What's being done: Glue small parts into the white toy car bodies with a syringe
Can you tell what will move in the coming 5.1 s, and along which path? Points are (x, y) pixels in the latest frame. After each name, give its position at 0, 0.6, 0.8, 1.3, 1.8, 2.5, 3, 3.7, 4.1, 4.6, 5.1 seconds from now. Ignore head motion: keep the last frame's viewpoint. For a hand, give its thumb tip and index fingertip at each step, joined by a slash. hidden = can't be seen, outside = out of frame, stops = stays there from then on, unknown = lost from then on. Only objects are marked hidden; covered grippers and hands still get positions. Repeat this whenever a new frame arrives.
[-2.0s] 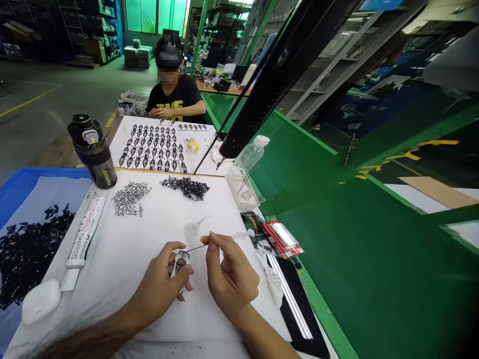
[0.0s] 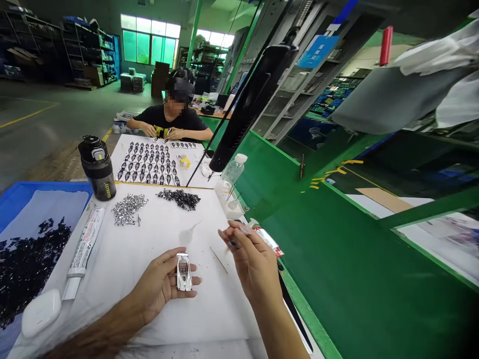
glue syringe: (235, 239) (218, 245) (216, 247) (214, 249) (214, 249) (215, 252) (227, 226) (216, 248) (215, 251) stops
right hand: (236, 225)/(229, 222) (229, 227)/(213, 243) (225, 229)/(211, 247) (224, 229)/(211, 251) (226, 229)/(211, 249) (227, 232)/(208, 253) (242, 213)/(238, 220) (223, 231)/(213, 243) (221, 233)/(211, 248) stops

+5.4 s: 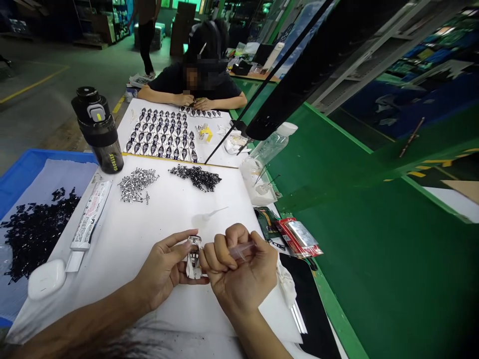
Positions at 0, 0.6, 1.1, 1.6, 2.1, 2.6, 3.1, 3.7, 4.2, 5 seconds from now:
white toy car body: (194, 257) (194, 257) (195, 259) (183, 243) (189, 243) (187, 242) (188, 236) (202, 249) (209, 255) (201, 255)
glue syringe: (238, 250) (247, 198) (266, 208) stops
small black plastic part: hidden hidden (203, 184) (227, 213) (193, 239) (187, 240) (187, 234) (203, 245) (211, 252) (204, 251)
left hand: (193, 240)/(198, 231) (194, 240)/(196, 231) (196, 242)/(199, 233) (181, 228)/(181, 219) (188, 228)/(183, 220) (186, 229)/(183, 220) (185, 227)/(176, 221) (198, 248)/(197, 245) (203, 264)/(203, 260) (200, 259)/(195, 254)
right hand: (256, 229)/(235, 250) (239, 188)/(242, 184) (196, 191)/(200, 186) (232, 220)/(231, 220) (203, 252)/(195, 241) (198, 252)/(187, 242) (201, 247)/(199, 226) (209, 248)/(208, 242) (219, 255)/(227, 230) (208, 254)/(210, 230)

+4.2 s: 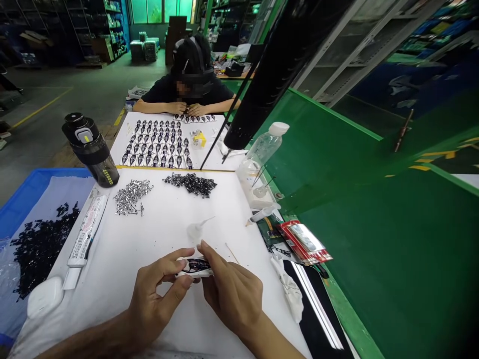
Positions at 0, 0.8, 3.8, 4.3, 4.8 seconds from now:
white toy car body: (195, 268) (188, 268) hidden outside hidden
left hand: (190, 277)/(191, 273) (186, 272)/(182, 267) (205, 161)/(199, 155) (176, 171)/(171, 170) unknown
right hand: (207, 267)/(207, 242) (198, 266)/(194, 241) unknown

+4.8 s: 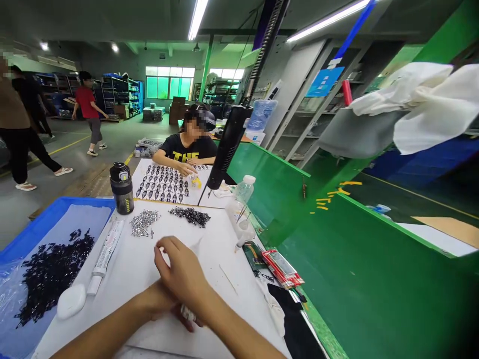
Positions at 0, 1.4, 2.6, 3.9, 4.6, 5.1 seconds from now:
white toy car body: hidden (180, 265) (175, 262) (183, 285) (183, 277) (182, 275)
translucent squeeze bottle with nozzle: (195, 249) (195, 249) (195, 249) (195, 249) (234, 277) (220, 280)
right hand: (161, 253)/(157, 250) (192, 267)/(183, 259) (189, 266)/(186, 266) (200, 255)/(207, 254) (220, 259)/(233, 275) (209, 262)/(212, 285)

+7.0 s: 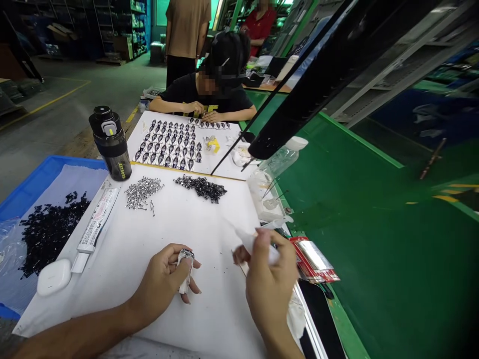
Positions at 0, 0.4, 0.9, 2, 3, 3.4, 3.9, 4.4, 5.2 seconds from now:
white toy car body: (184, 271) (179, 271) (179, 264) (183, 263) (183, 264) (182, 264) (182, 266) (183, 267) (196, 278)
thin metal pick: (432, 160) (432, 160) (432, 160) (246, 274) (208, 261) (303, 217) (429, 158) stops
translucent squeeze bottle with nozzle: (260, 248) (224, 240) (219, 239) stops
left hand: (195, 255)/(194, 256) (186, 252)/(192, 258) (185, 258)/(190, 267) (189, 258)/(193, 267) (190, 256)/(193, 262) (188, 258)/(193, 267) (189, 263)/(192, 271) (190, 262)/(193, 272) (191, 254)/(200, 257)
right hand: (255, 239)/(253, 237) (215, 245)/(227, 228) (301, 198)/(300, 192) (276, 283)/(316, 280) (224, 260)/(231, 251) (399, 267)/(435, 252) (317, 185)/(315, 179) (321, 184)/(318, 177) (273, 222)/(273, 220)

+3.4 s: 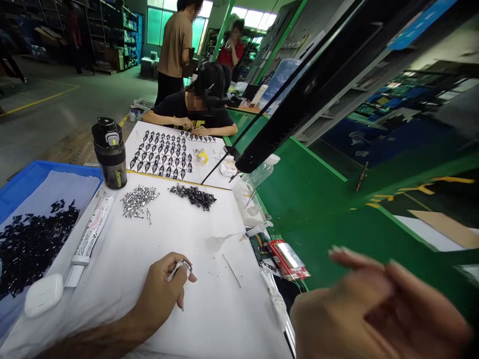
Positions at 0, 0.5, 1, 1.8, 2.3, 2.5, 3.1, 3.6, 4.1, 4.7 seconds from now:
white toy car body: (181, 269) (182, 271) (183, 272) (196, 282) (196, 286) (195, 284) (196, 282) stops
glue syringe: (255, 230) (255, 230) (255, 230) (263, 231) (242, 261) (240, 264) (232, 264) (233, 266) stops
thin metal pick: (284, 221) (362, 176) stops
left hand: (187, 263)/(191, 271) (188, 267)/(191, 275) (189, 267)/(192, 276) (190, 259)/(198, 261) (195, 268)/(202, 261) (194, 266)/(201, 258) (192, 264)/(200, 257) (193, 263)/(200, 256) stops
right hand: (351, 257)/(371, 244) (290, 194)/(288, 190) (293, 193)/(291, 188) (259, 227)/(258, 224) (265, 241)/(226, 240) (256, 247)/(226, 248) (250, 248)/(221, 253) (253, 250)/(221, 253) stops

